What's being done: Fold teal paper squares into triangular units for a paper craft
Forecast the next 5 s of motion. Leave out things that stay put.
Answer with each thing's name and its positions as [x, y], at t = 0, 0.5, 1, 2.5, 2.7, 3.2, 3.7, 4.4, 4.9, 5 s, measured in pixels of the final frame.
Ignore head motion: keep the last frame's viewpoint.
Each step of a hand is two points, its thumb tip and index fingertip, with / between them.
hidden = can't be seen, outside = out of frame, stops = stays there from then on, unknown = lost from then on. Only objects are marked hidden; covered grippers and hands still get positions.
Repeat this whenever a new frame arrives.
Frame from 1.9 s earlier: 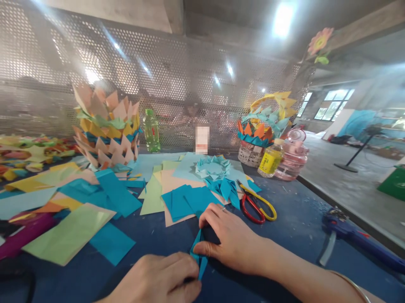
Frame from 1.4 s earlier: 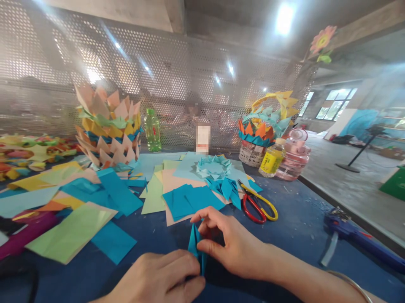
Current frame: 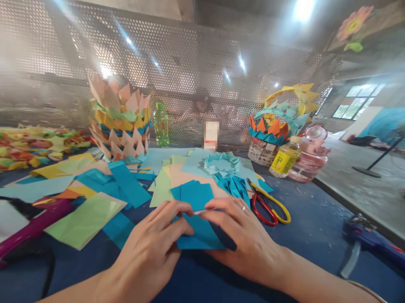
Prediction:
teal paper square: [199, 233] [199, 234] [205, 244] [202, 211] [204, 209] [204, 218] [203, 219] [203, 221] [199, 232] [198, 235]
left hand: [166, 235]/[193, 236] [166, 227]/[195, 232] [188, 209]/[194, 206] [202, 236]/[197, 191] [198, 227]/[200, 216] [194, 221]/[181, 228] [197, 219]/[183, 199] [197, 221]/[185, 202] [202, 241]/[194, 249] [201, 245]/[193, 262]
right hand: [206, 243]/[202, 219] [210, 242]/[201, 221] [224, 225]/[213, 241] [213, 219]/[231, 230] [214, 217]/[231, 228] [213, 219]/[233, 227] [212, 222]/[231, 229] [211, 216]/[212, 217] [210, 227]/[215, 234] [210, 228]/[214, 236]

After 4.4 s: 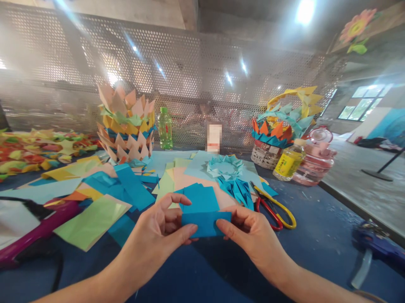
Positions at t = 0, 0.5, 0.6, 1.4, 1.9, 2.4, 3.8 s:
teal paper square: [206, 224] [203, 235] [202, 238] [198, 232] [195, 224] [202, 238] [219, 212]
left hand: [200, 224]/[188, 205] [205, 245]/[197, 252] [204, 248]/[197, 266] [202, 244]/[195, 258] [198, 233]/[190, 247] [201, 248]/[191, 266] [149, 265]/[165, 246]
right hand: [215, 220]/[216, 221] [214, 230]/[218, 238] [213, 232]/[218, 240] [213, 243]/[213, 223] [217, 236]/[215, 208] [208, 259]/[207, 216] [221, 221]/[222, 203]

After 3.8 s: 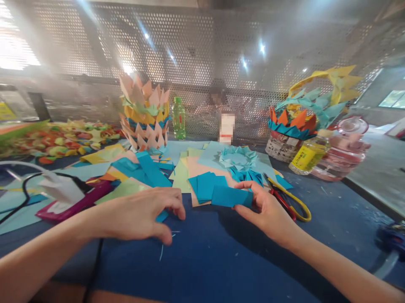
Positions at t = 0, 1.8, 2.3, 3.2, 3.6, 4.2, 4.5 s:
teal paper square: [232, 198] [228, 204] [229, 206] [228, 208] stops
left hand: [170, 236]/[183, 222] [133, 261]/[167, 250] [134, 256]/[163, 255] [115, 268]/[149, 255] [152, 230]/[158, 245] [144, 241]/[148, 255] [138, 252]/[155, 258]
right hand: [233, 206]/[235, 190] [234, 213]/[231, 195] [234, 214]/[231, 196] [234, 216]/[230, 199] stops

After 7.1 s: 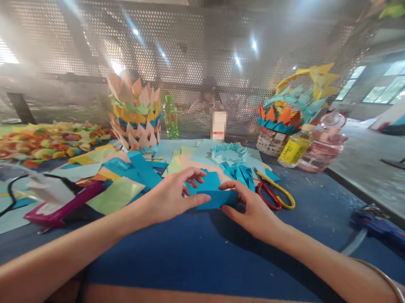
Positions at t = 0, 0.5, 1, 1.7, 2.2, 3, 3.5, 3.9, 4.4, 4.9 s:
teal paper square: [214, 199] [207, 196] [209, 198] [208, 205] [206, 211] [202, 220] [205, 214] stops
left hand: [212, 198]/[208, 180] [214, 205]/[205, 211] unknown
right hand: [224, 207]/[219, 191] [223, 203]/[221, 188] [227, 196]/[223, 184] [227, 196]/[222, 185] [227, 199]/[220, 187] [219, 225]/[197, 209] [219, 221]/[211, 227] [215, 221]/[211, 227] [215, 224]/[213, 230] [213, 239]/[213, 231]

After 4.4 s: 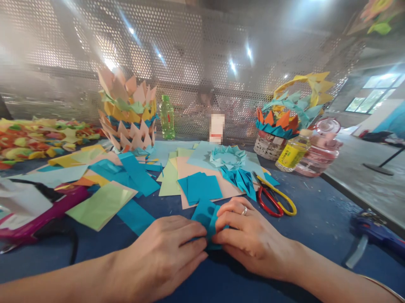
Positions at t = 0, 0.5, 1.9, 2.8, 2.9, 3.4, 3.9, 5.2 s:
left hand: [205, 249]/[209, 249] [204, 250]/[205, 256] [208, 251]/[207, 256] [210, 251]/[214, 252] [212, 248]/[214, 250] [210, 250]/[213, 252] [214, 262]/[216, 251] [201, 231]/[201, 245]
right hand: [219, 236]/[215, 243] [215, 253]/[216, 244] [215, 237]/[221, 235] [214, 243]/[210, 218] [215, 243]/[209, 217] [228, 236]/[212, 213] [216, 242]/[210, 215] [232, 246]/[210, 261]

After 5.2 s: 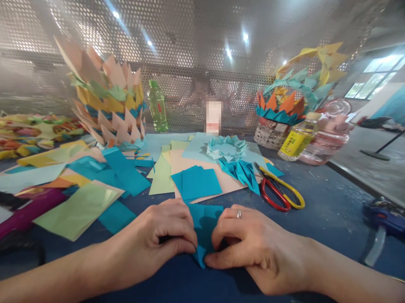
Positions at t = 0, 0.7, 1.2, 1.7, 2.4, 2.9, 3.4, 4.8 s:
left hand: [197, 237]/[196, 254] [202, 235]/[202, 249] [201, 231]/[200, 247] [215, 298]/[202, 256] [207, 296]/[206, 249] [202, 291]/[204, 250] outside/[203, 252] [180, 278]/[207, 254]
right hand: [234, 252]/[209, 272] [231, 258]/[209, 277] [233, 254]/[212, 272] [230, 253]/[214, 270] [229, 251]/[214, 270] [228, 250]/[214, 271] [229, 252]/[212, 267] [226, 239]/[205, 248]

